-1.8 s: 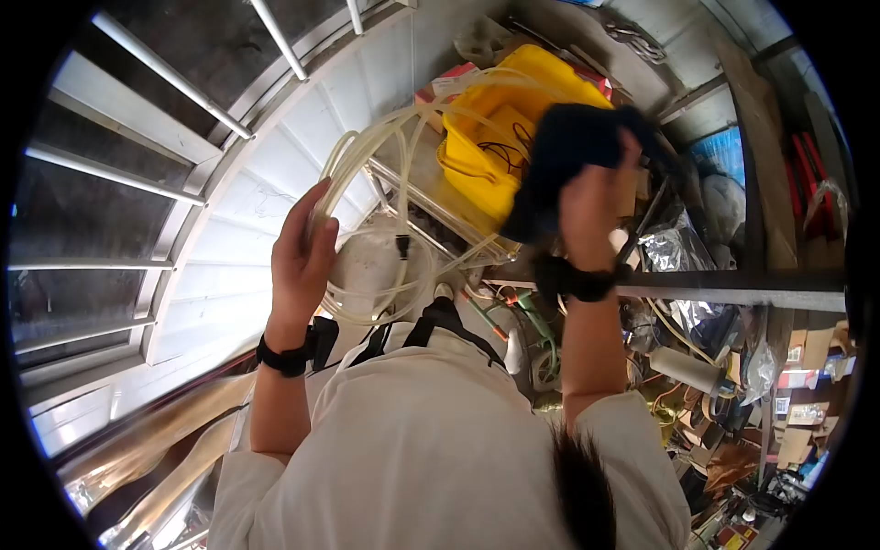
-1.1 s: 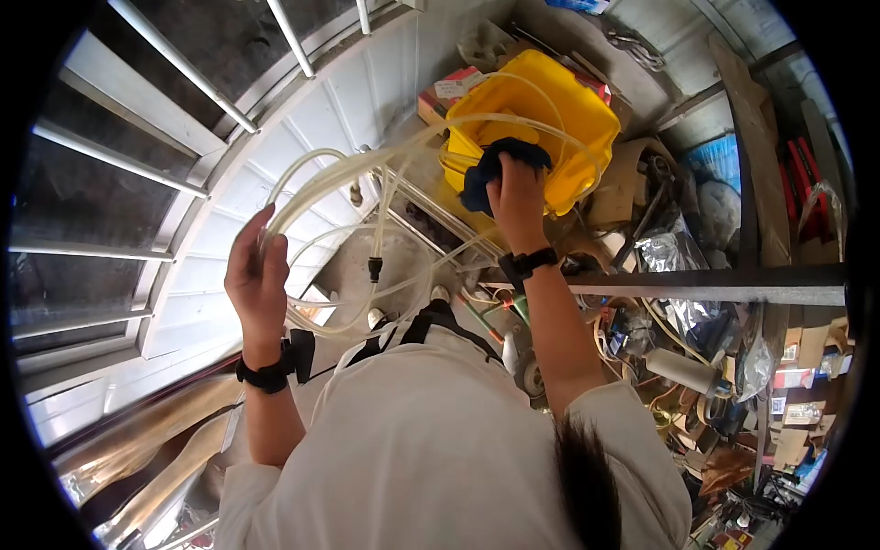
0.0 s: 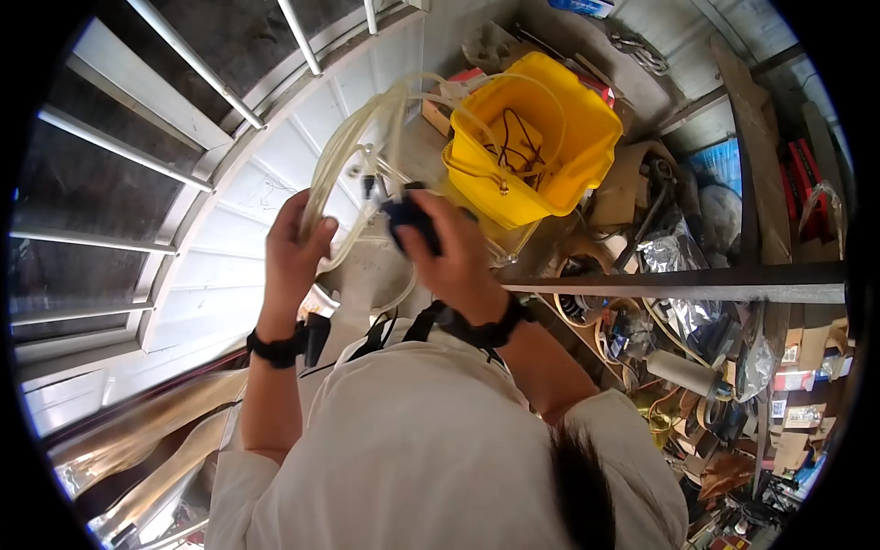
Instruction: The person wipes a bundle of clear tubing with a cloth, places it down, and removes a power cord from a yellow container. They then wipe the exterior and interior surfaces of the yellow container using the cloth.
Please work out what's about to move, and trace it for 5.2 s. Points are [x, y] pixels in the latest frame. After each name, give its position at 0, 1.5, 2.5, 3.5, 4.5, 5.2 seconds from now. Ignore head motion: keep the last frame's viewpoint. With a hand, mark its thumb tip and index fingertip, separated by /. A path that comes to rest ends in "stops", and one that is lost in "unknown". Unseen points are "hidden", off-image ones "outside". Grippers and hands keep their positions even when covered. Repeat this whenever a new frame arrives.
bundle of clear tubing: [360, 179] [384, 208] [348, 187] [341, 214] [351, 232] [270, 251]
dark blue cloth: [410, 220] [494, 186] [545, 198] [481, 258] [392, 153] [390, 204]
left hand: [333, 221]/[320, 195] [342, 223]/[327, 190] [296, 226]/[268, 199] [305, 196]/[320, 212] [356, 300]/[342, 289] [245, 341]/[247, 326]
right hand: [403, 228]/[415, 194] [490, 147]/[497, 129] [556, 143]/[570, 143] [503, 241]/[507, 236] [436, 141]/[407, 134] [407, 168]/[403, 184]

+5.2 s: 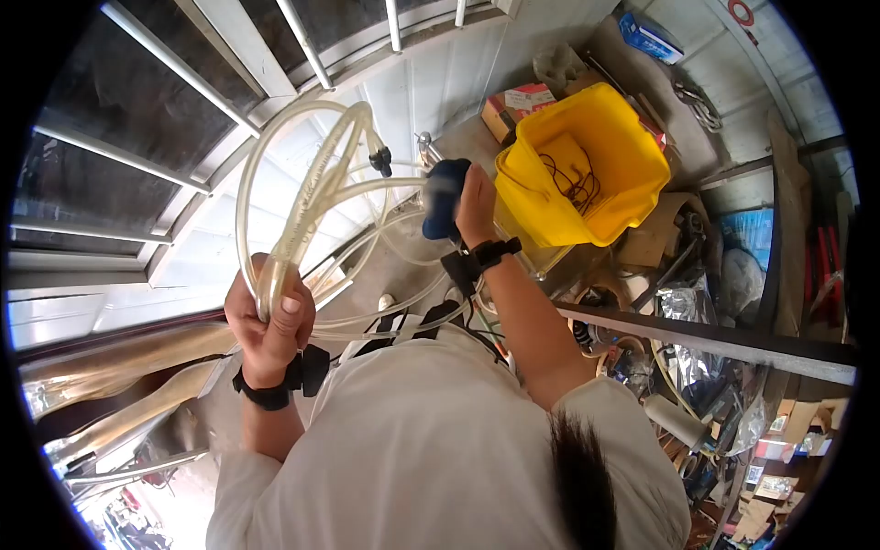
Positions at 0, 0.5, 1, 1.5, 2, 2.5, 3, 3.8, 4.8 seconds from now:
bundle of clear tubing: [323, 213] [274, 239] [204, 266] [178, 288] [177, 319] [166, 330] [192, 340] [210, 303] [266, 292]
dark blue cloth: [444, 197] [503, 187] [378, 260] [371, 261] [284, 171] [228, 199] [313, 258] [364, 188] [332, 311]
left hand: [293, 301]/[290, 286] [243, 385]/[218, 332] [160, 387]/[169, 360] [146, 442]/[158, 415] [162, 505]/[162, 464] [133, 515]/[140, 504] [109, 463]/[104, 427] [127, 378]/[134, 358] [261, 318]/[272, 297]
right hand: [469, 166]/[460, 179] [534, 157]/[506, 144] [371, 264]/[362, 243] [352, 265]/[355, 247] [304, 160]/[275, 145] [213, 197]/[197, 183] [292, 242]/[285, 248] [353, 191]/[353, 168] [329, 336]/[303, 321]

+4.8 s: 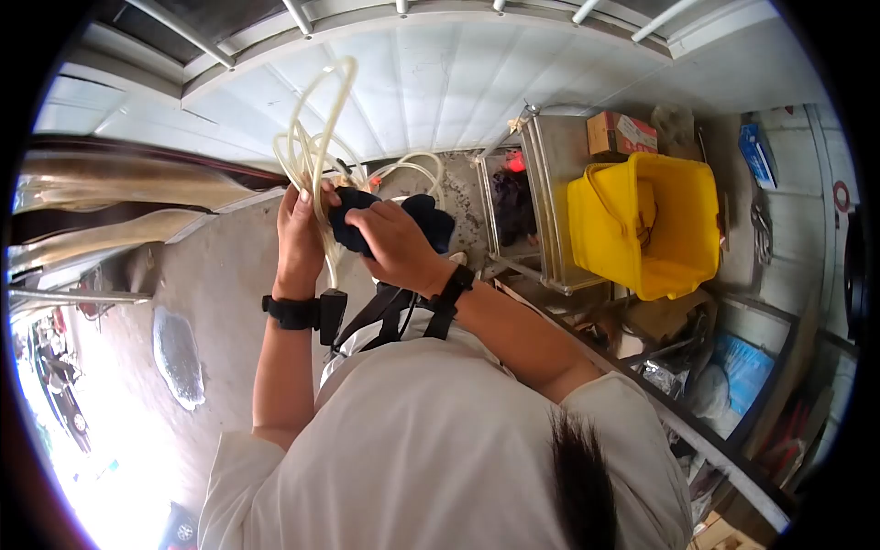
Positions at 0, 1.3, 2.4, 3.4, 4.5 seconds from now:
bundle of clear tubing: [323, 165] [181, 232] [472, 194] [480, 367] [460, 499]
dark blue cloth: [385, 223] [427, 176] [477, 211] [537, 460] [439, 504]
left hand: [306, 192]/[323, 174] [127, 257]/[127, 257] [463, 242]/[458, 188] [461, 378]/[496, 366] [444, 487]/[463, 490]
right hand: [365, 247]/[349, 218] [452, 196]/[438, 178] [485, 213]/[497, 193] [526, 466]/[546, 465] [440, 493]/[457, 512]

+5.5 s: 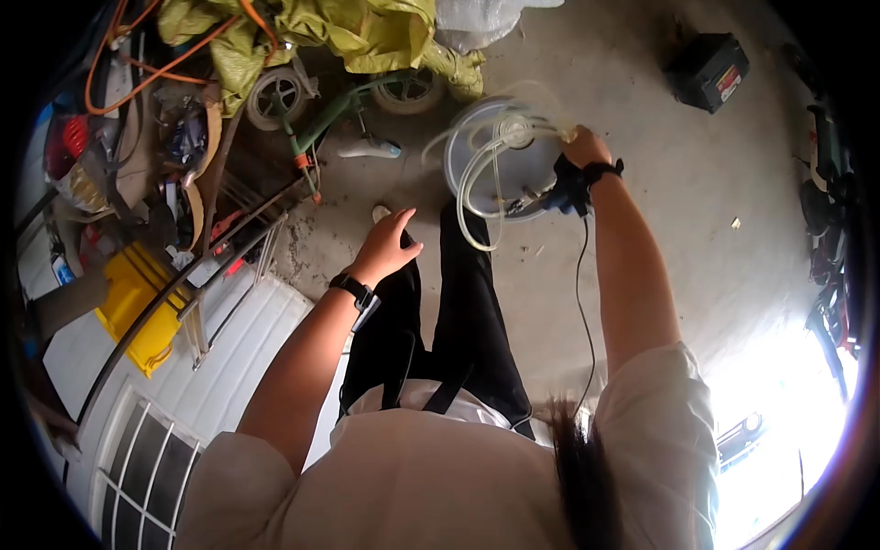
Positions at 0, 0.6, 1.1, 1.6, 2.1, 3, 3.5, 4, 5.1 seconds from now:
dark blue cloth: [567, 186] [552, 181] [578, 266] [217, 364] [172, 405] [126, 346] [122, 349] [107, 358] [104, 390]
black power cord: [138, 324] [138, 324] [138, 324] [138, 324] [138, 324] [138, 324] [145, 300] [111, 355] [125, 430]
left hand: [420, 245]/[413, 209] [469, 211]/[457, 177] [423, 243]/[415, 200] [225, 349]/[219, 332] [182, 421]/[172, 418] [128, 354]/[125, 349] [156, 313]/[156, 311] [99, 347]/[101, 342] [128, 433]/[126, 425]
right hand: [562, 138]/[570, 130] [543, 145]/[587, 120] [585, 222]/[586, 213] [188, 394]/[187, 360] [175, 391]/[164, 391] [118, 355]/[111, 330] [121, 356]/[110, 345] [104, 371]/[93, 351] [90, 393]/[88, 387]

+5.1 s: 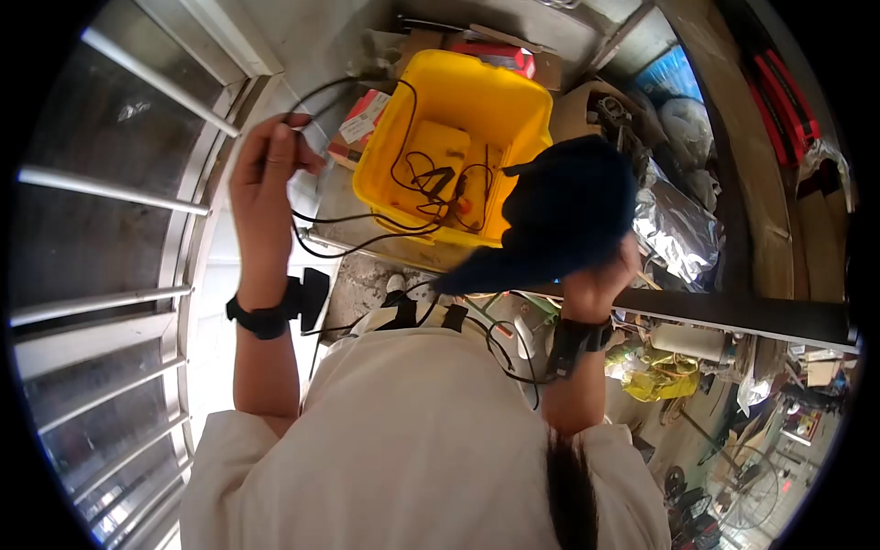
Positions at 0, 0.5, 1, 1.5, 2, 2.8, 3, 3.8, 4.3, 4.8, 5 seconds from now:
dark blue cloth: [561, 213] [427, 217] [394, 207] [394, 245] [378, 242] [454, 237] [429, 237] [477, 218] [377, 209] [391, 248] [384, 297]
black power cord: [378, 179] [383, 172] [385, 217] [435, 178] [380, 217] [285, 246] [332, 247] [242, 259] [276, 275] [278, 278] [293, 312]
left hand: [281, 130]/[301, 119] [386, 218]/[387, 205] [379, 228]/[379, 212] [399, 251]/[392, 215] [375, 210]/[378, 201] [112, 246]/[141, 246] [247, 226]/[261, 237] [181, 283]/[186, 291] [268, 309]/[245, 324] [285, 293]/[247, 264] [330, 334]/[276, 261]
right hand: [623, 222]/[605, 186] [439, 192]/[466, 163] [410, 195]/[397, 169] [381, 244]/[379, 192] [359, 259]/[356, 223] [453, 249]/[458, 225] [427, 247]/[428, 220] [472, 214]/[482, 184] [391, 250]/[377, 197] [381, 236]/[381, 200] [361, 295]/[356, 270]

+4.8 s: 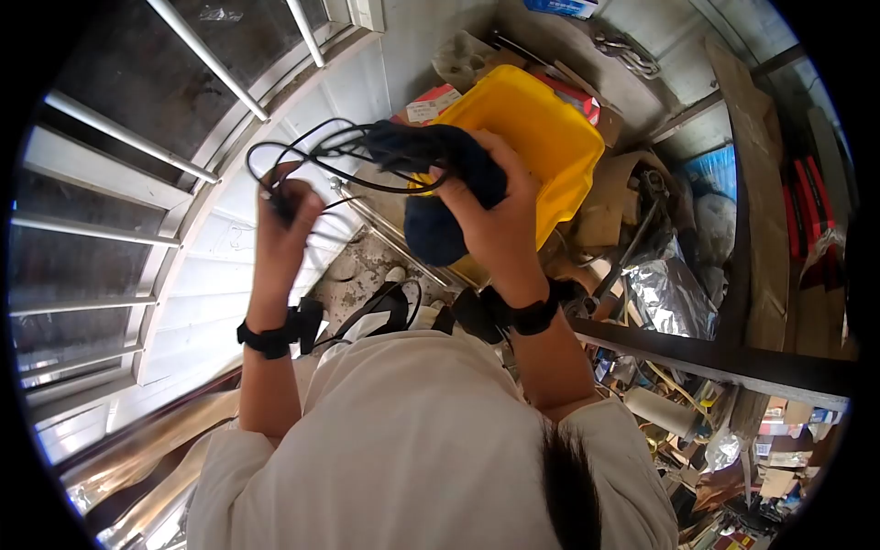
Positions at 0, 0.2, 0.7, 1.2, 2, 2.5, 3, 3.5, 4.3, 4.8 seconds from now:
dark blue cloth: [440, 181] [414, 225] [448, 296] [412, 414] [628, 349] [652, 319] [610, 386] [523, 338] [522, 326] [512, 329]
black power cord: [330, 165] [330, 195] [280, 248] [436, 380] [691, 350] hidden hidden hidden hidden hidden
yellow plastic container: [520, 151] [520, 151] [520, 151] [520, 151] [520, 151] [520, 151] [520, 151] [496, 165] [430, 250] [394, 264]
left hand: [317, 199]/[293, 163] [350, 238]/[323, 168] [288, 239]/[271, 220] [443, 416]/[455, 386] [425, 382]/[432, 364] [415, 360]/[410, 334] [439, 205]/[427, 201] [456, 212]/[448, 190] [320, 288]/[323, 264] [294, 312]/[295, 292]
right hand: [437, 167]/[448, 139] [396, 212]/[399, 193] [442, 294]/[445, 267] [385, 405]/[414, 371] [681, 332]/[684, 327] [695, 297]/[696, 290] [623, 398]/[635, 387] [543, 337]/[553, 324] [549, 291]/[556, 262] [518, 283]/[523, 267]

